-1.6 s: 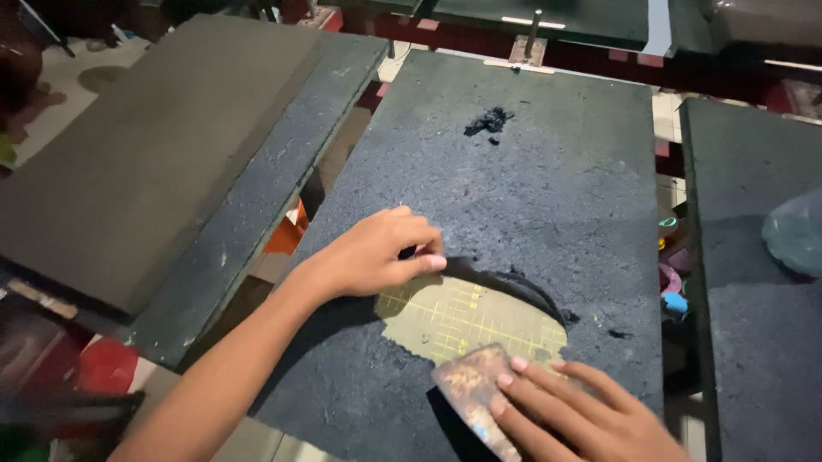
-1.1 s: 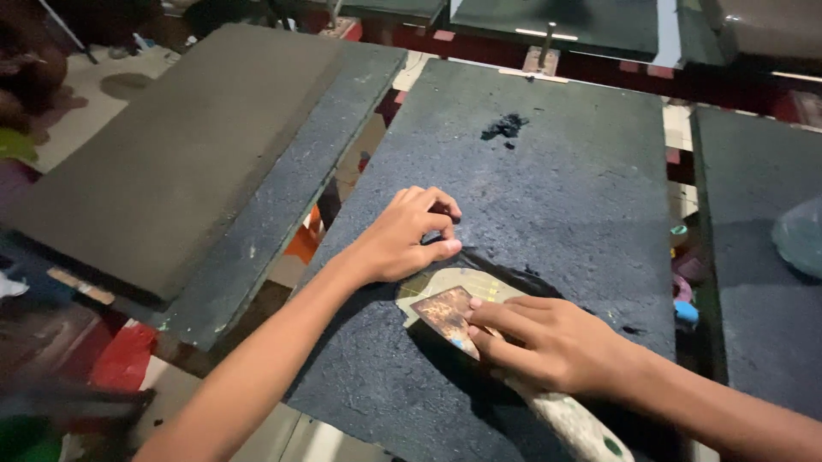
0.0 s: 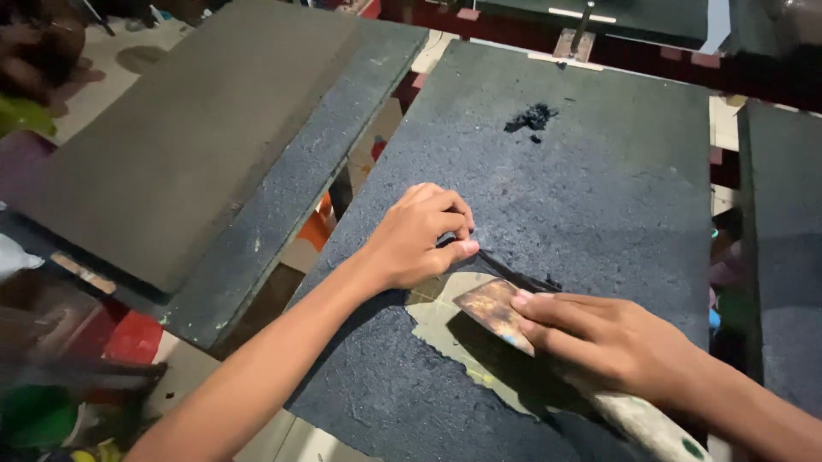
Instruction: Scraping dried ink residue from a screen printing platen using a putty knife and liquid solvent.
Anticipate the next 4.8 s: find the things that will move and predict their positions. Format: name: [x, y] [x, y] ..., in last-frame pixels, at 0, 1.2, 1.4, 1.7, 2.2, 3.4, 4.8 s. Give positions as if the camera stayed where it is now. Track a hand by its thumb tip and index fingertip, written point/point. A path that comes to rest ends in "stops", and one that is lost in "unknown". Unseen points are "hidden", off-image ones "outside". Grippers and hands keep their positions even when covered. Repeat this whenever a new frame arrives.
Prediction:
putty knife with white handle: [565, 370] [503, 368] [550, 364] [558, 388] [559, 368] [524, 426] [611, 382]
left hand: [474, 247]/[457, 252] [476, 246]/[459, 251] [475, 250]/[458, 254] [475, 244]/[462, 243] [480, 233]/[457, 242] [491, 186]/[508, 164] [582, 284]/[554, 278]
right hand: [549, 353]/[524, 326] [473, 342]/[458, 329] [526, 338]/[509, 325] [555, 378]/[529, 357] [537, 346]/[525, 327] [546, 446]/[534, 420] [627, 456]/[593, 350]

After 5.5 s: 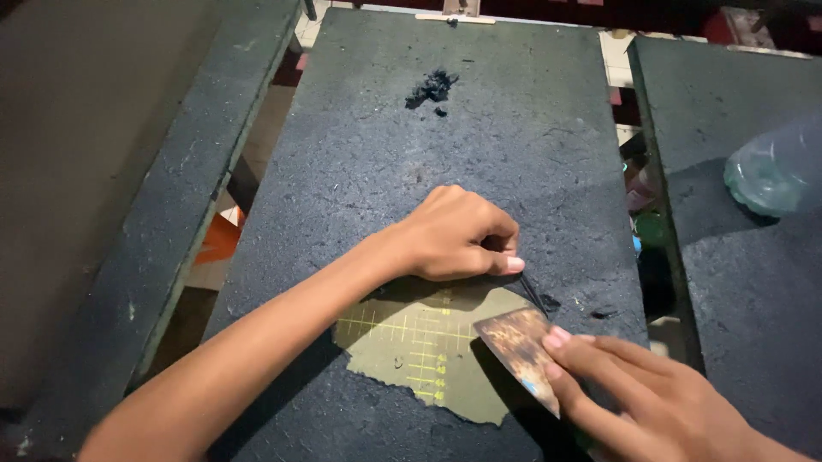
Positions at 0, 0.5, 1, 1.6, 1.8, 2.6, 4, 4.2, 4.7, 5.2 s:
putty knife with white handle: [559, 398] [549, 378] [473, 428] [483, 436] [483, 435] [489, 440] outside outside [540, 459] [485, 433]
left hand: [517, 266]/[491, 264] [516, 266]/[493, 259] [538, 194]/[560, 179] [575, 363]/[563, 297] [573, 341]/[536, 299] [620, 257]/[585, 217] [557, 283]/[531, 279] [604, 231]/[578, 204] [533, 293]/[512, 256] [474, 304]/[530, 250]
right hand: [568, 453]/[543, 365] [563, 379]/[544, 354] outside/[483, 431] [502, 448]/[504, 447] [503, 442]/[506, 447] [512, 453]/[510, 449] outside/[510, 450] outside/[514, 455] [545, 460]/[512, 441] [536, 382]/[498, 367]

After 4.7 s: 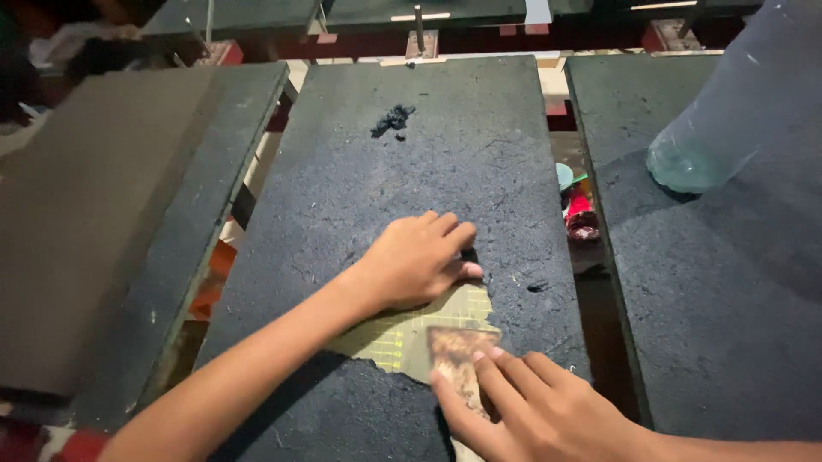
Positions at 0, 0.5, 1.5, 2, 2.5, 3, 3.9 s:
putty knife with white handle: [466, 391] [430, 382] [393, 284] [401, 287] [401, 289] [401, 295] [394, 272]
left hand: [480, 272]/[461, 244] [416, 277]/[457, 230] [454, 293]/[416, 346] [480, 291]/[450, 366] [482, 290]/[442, 361] [474, 285]/[425, 346] [472, 268]/[410, 329]
right hand: [468, 392]/[444, 380] [473, 339]/[439, 327] [455, 295]/[458, 291] [469, 295]/[471, 303] [466, 295]/[473, 302] [467, 302]/[486, 297] [458, 288]/[482, 293]

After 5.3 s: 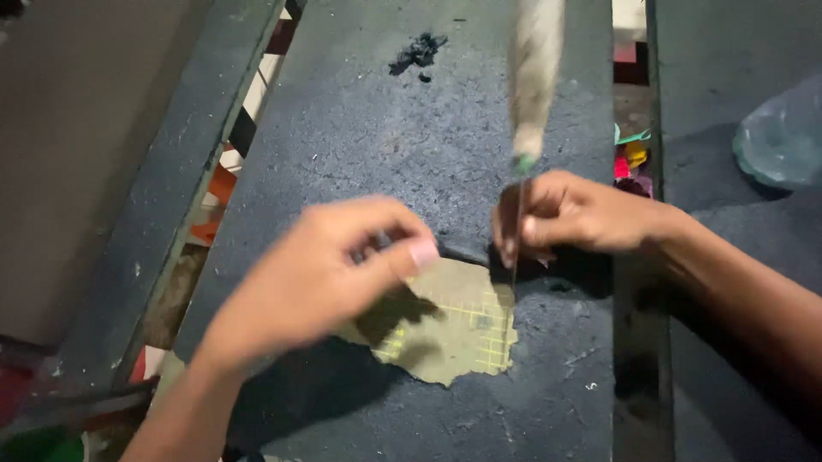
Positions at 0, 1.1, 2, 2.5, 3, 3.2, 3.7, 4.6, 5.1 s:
putty knife with white handle: [528, 135] [518, 88] [430, 124] [298, 97] [306, 109] [297, 113] [291, 117] stops
clear plastic bottle: [783, 139] [783, 139] [783, 139] [783, 139] [602, 82] [511, 158] [482, 133] [450, 115] [476, 118]
left hand: [434, 249]/[436, 261] [406, 36]/[418, 27] [449, 120]/[439, 85] [297, 65]/[310, 70] [272, 70]/[300, 78] [258, 81]/[306, 81] [261, 103]/[306, 96] stops
right hand: [522, 234]/[513, 256] [529, 164]/[531, 173] [491, 217]/[497, 202] unknown

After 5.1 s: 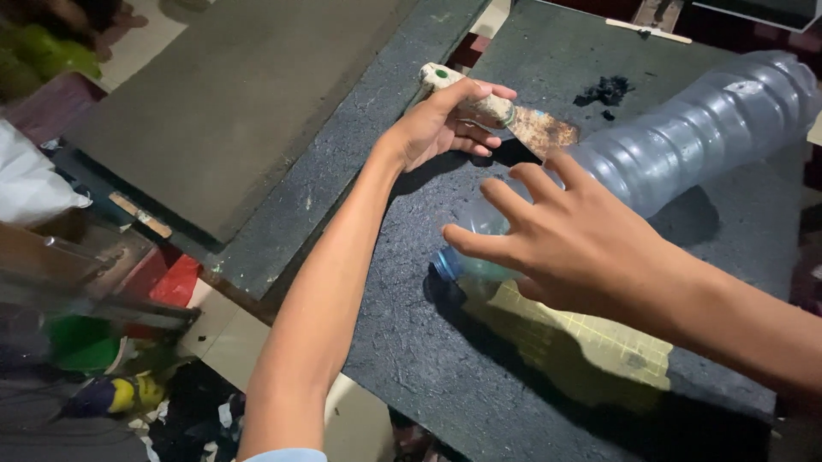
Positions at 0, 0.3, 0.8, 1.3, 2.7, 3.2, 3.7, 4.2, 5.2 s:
clear plastic bottle: [636, 164] [648, 172] [664, 159] [675, 151] [628, 162] [632, 163] [649, 139] [634, 144] [667, 198]
right hand: [528, 278]/[453, 233] [534, 287]/[456, 248] [547, 273]/[471, 223] [550, 268]/[485, 207] [521, 280]/[445, 240] [523, 277]/[444, 232] [517, 258]/[456, 212] [513, 254]/[453, 202] [569, 322]/[481, 267]

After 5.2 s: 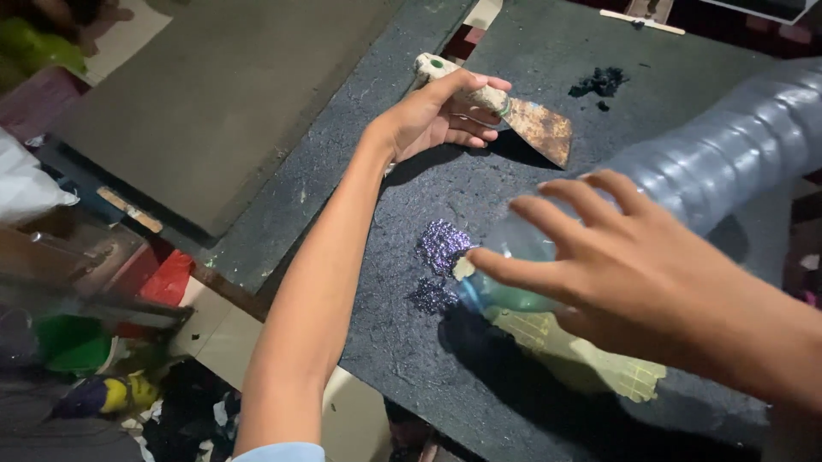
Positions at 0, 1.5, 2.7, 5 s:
putty knife with white handle: [496, 103] [497, 104] [496, 105] [654, 106]
clear plastic bottle: [661, 186] [793, 192] [758, 165] outside
left hand: [484, 83]/[512, 89] [489, 85]/[513, 89] [488, 84]/[512, 91] [617, 128]/[661, 100]
right hand: [565, 310]/[477, 256] [676, 278]/[617, 185] [629, 254]/[565, 182] outside/[787, 273]

